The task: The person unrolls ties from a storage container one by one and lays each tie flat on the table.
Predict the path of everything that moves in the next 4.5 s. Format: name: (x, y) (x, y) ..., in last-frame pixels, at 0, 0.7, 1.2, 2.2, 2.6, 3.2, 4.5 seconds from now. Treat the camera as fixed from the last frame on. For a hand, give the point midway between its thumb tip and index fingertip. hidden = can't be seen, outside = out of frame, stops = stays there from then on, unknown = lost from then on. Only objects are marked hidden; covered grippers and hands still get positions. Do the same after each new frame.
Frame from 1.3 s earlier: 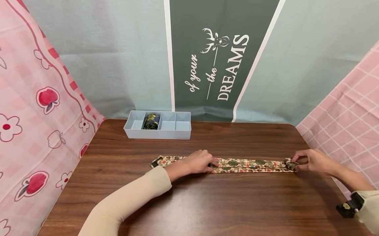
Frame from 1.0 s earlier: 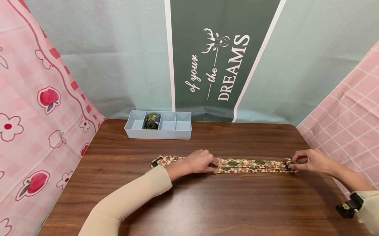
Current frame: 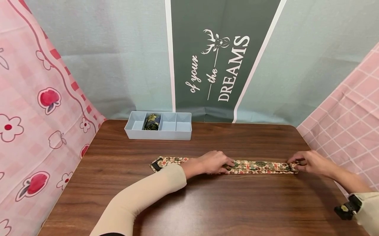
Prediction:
cream patterned necktie: (236, 167) (234, 166) (230, 166) (224, 165) (220, 164) (215, 164) (221, 165)
left hand: (237, 171) (235, 173) (231, 172) (221, 171) (217, 171) (212, 170) (222, 169)

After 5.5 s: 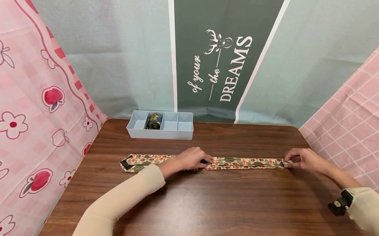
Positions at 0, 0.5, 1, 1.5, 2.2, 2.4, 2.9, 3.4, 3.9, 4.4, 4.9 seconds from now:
cream patterned necktie: (216, 163) (214, 162) (213, 162) (211, 162) (210, 162) (210, 162) (208, 162) stops
left hand: (215, 167) (214, 166) (212, 166) (210, 166) (209, 166) (208, 166) (201, 163) (183, 152) (161, 150) (139, 151) (131, 156)

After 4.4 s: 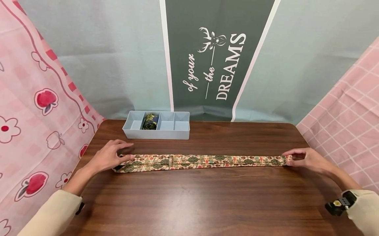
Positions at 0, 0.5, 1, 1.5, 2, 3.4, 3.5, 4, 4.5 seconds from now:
cream patterned necktie: (203, 161) (203, 161) (203, 161) (202, 161) (203, 161) (203, 148) stops
left hand: (135, 152) (127, 157) (128, 159) (130, 161) (129, 160) (127, 139) (128, 139) (130, 140) (132, 142)
right hand: (292, 161) (289, 160) (287, 161) (287, 160) (289, 160) (292, 140) (292, 139) (288, 137) (283, 139)

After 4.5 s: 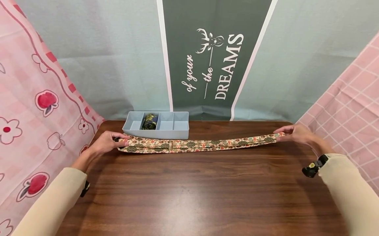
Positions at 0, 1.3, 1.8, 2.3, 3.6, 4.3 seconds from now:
left hand: (131, 142) (131, 145) (129, 144) (119, 130) (141, 121) (144, 120)
right hand: (281, 137) (279, 142) (279, 140) (276, 130) (235, 126) (218, 123)

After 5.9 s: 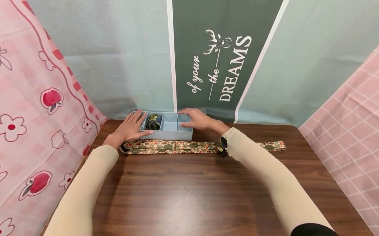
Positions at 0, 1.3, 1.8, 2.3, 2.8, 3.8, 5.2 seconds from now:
dark blue floral necktie: (154, 122) (154, 122) (152, 123) (152, 124) (152, 124) (152, 123) (173, 128)
right hand: (181, 119) (155, 120) (152, 121) (152, 122) (152, 123) (152, 118) (174, 123)

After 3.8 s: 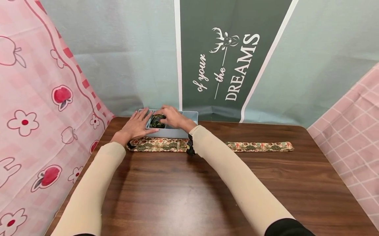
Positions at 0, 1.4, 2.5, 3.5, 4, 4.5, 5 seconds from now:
dark blue floral necktie: (158, 121) (179, 127) (209, 151) (216, 162) stops
left hand: (157, 120) (156, 120) (157, 121) (178, 127) (196, 145) (206, 155) (213, 162)
right hand: (158, 117) (180, 122) (211, 149) (218, 160) (219, 162) stops

